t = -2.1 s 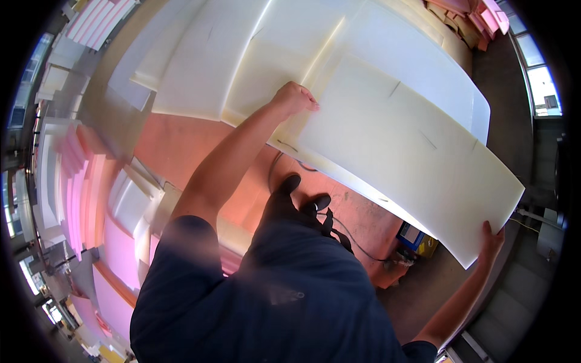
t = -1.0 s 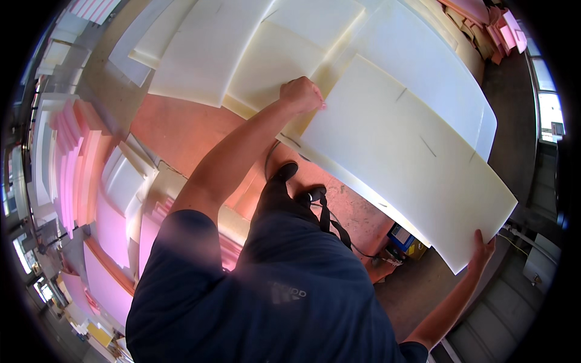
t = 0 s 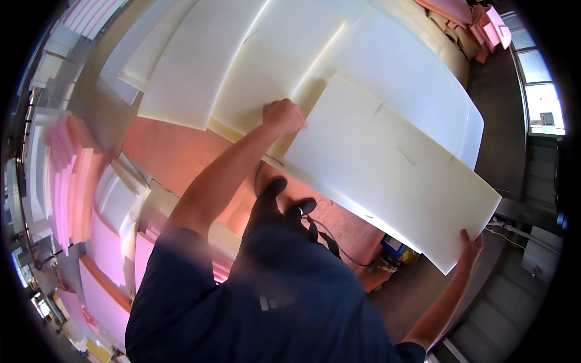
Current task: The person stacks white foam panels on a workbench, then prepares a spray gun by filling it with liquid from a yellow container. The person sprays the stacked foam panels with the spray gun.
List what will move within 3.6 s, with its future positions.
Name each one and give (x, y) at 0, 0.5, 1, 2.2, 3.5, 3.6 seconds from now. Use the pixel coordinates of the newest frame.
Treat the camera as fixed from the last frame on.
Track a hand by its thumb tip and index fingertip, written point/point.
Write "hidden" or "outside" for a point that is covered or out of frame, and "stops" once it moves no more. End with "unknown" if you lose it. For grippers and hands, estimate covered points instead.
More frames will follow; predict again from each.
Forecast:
white foam panel: (390, 168) (390, 167) (388, 165) (394, 188) stops
left hand: (304, 126)/(300, 123) (304, 126)/(300, 124) (298, 124)/(295, 122) (334, 201)/(356, 164) unknown
right hand: (464, 230)/(473, 223) (462, 228)/(471, 221) (460, 227)/(467, 219) (440, 219)/(446, 213) (431, 212)/(431, 213) (431, 212)/(431, 213)

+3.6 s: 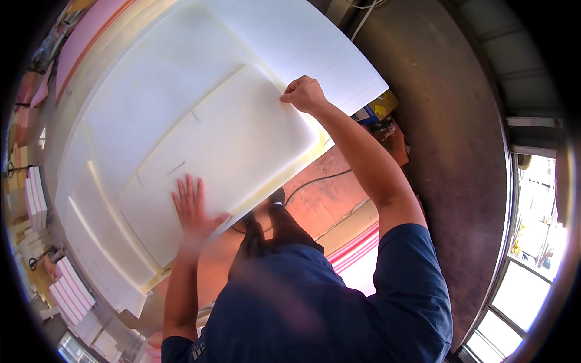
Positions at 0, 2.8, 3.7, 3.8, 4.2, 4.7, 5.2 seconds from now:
white foam panel: (218, 159) (214, 171) stops
white foam panel: (104, 236) (94, 149) (157, 89) (158, 92) (167, 90) (169, 96) (168, 97)
right hand: (284, 100)/(289, 97) (77, 208)/(69, 192) (231, 20)/(235, 8) (228, 23)/(231, 11) (229, 27)/(231, 16) (223, 29)/(225, 19) (223, 30)/(226, 18)

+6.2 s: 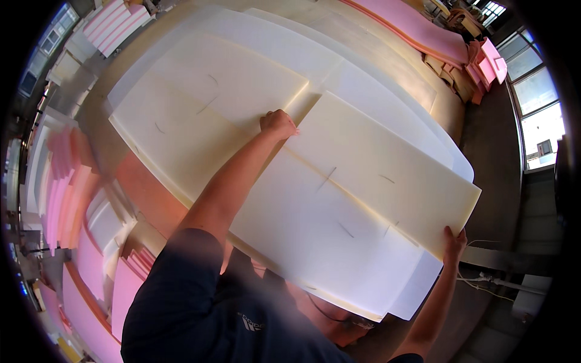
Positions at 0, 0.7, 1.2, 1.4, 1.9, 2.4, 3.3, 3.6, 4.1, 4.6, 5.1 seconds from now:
white foam panel: (379, 171) (382, 172) (391, 176) (390, 175) (388, 177) (386, 177) (384, 181) (383, 179) (392, 179) (374, 178) (374, 178)
left hand: (297, 133)/(291, 131) (292, 132)/(284, 129) (328, 189)/(337, 158) (333, 208)/(343, 173) (355, 228)/(369, 193) (372, 237)/(388, 206) unknown
right hand: (448, 227)/(453, 221) (445, 226)/(448, 219) (441, 223)/(444, 216) (438, 223)/(440, 215) (433, 222)/(434, 214) (428, 219)/(426, 215) (421, 219)/(422, 220) (419, 219)/(421, 221) (403, 233)/(420, 227) (397, 243)/(419, 238) (371, 243)/(395, 246)

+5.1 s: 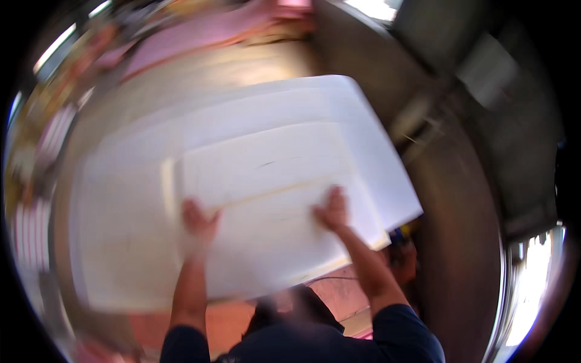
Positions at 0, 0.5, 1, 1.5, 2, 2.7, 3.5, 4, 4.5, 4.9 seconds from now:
metal spray gun: hidden (400, 245) (400, 245) (400, 245) (400, 245) (387, 273) (343, 283) (341, 280) (341, 282) (343, 285)
metal spray gun cup with green strap: hidden hidden hidden hidden (394, 243) (367, 275) (336, 279) stops
left hand: (218, 212)/(191, 201) (238, 218)/(226, 198) (413, 280)/(419, 270) (397, 268)/(397, 257) (395, 314)/(383, 306) (369, 302)/(364, 296) (344, 286)/(338, 284) (337, 284)/(332, 284) (336, 291)/(334, 287) (337, 283)/(335, 284)
right hand: (314, 208)/(334, 190) (302, 284)/(307, 264) (408, 302)/(408, 296) (422, 276)/(422, 274) (396, 249)/(397, 250) (390, 276)/(389, 276) (346, 285)/(343, 281) (346, 282)/(345, 280) (347, 281)/(347, 281) (348, 282)/(350, 283)

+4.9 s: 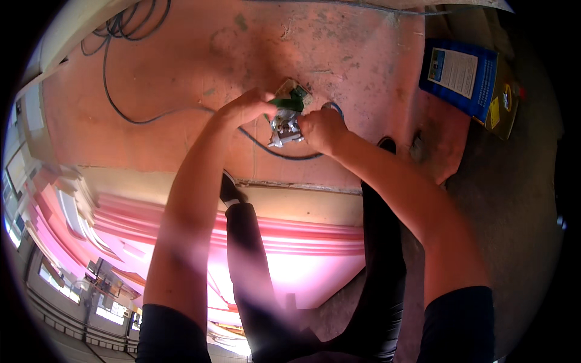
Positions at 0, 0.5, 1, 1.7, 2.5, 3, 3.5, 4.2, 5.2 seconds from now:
metal spray gun: (289, 130) (282, 129) (265, 121) (269, 126) (266, 122) (278, 116) (372, 78) (382, 53) (382, 53)
metal spray gun cup with green strap: (288, 102) (288, 102) (288, 102) (263, 109) (264, 109) (270, 116) (267, 111) stops
yellow and blue tin can: (472, 84) (472, 84) (472, 84) (472, 84) (472, 84) (472, 84) (472, 84) (472, 84) (491, 159)
red cap: (522, 93) (522, 93) (522, 93) (522, 93) (522, 93) (522, 93) (522, 93) (522, 93) (543, 158)
left hand: (276, 115)/(273, 115) (226, 103)/(225, 111) (262, 137)/(251, 133) (272, 131)/(247, 107) (271, 125)/(256, 102) (281, 128)/(259, 103) (273, 131)/(243, 111) (277, 181)/(260, 164) (173, 276)/(165, 267)
right hand: (304, 130)/(308, 133) (300, 132)/(301, 133) (288, 129)/(282, 123) (293, 137)/(285, 127) (287, 140)/(287, 139) (299, 134)/(300, 131) (381, 98)/(378, 87) (478, 109)/(484, 103) (497, 174)/(496, 181)

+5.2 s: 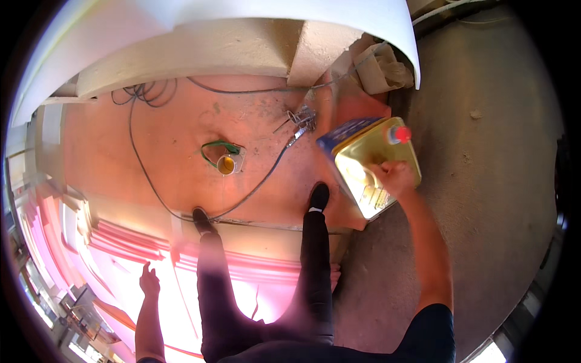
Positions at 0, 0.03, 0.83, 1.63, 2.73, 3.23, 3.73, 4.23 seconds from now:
yellow and blue tin can: (370, 163) (366, 166) (303, 206) (296, 206) (269, 258) (282, 215) (283, 206) (280, 202)
red cap: (401, 134) (393, 135) (284, 205) (279, 218) (280, 291) (244, 225) (229, 214) (225, 207)
left hand: (154, 272)/(150, 265) (154, 269)/(149, 262) (277, 212)/(278, 195) (271, 210)/(275, 213) (277, 291)/(278, 293) (256, 228)/(258, 226) (246, 215)/(247, 218) (240, 205)/(244, 209)
right hand: (371, 169)/(380, 176) (368, 174)/(378, 180) (306, 226)/(305, 226) (296, 221)/(295, 219) (318, 224)/(311, 225) (338, 222)/(329, 221) (346, 217)/(342, 219) (340, 215)/(340, 217)

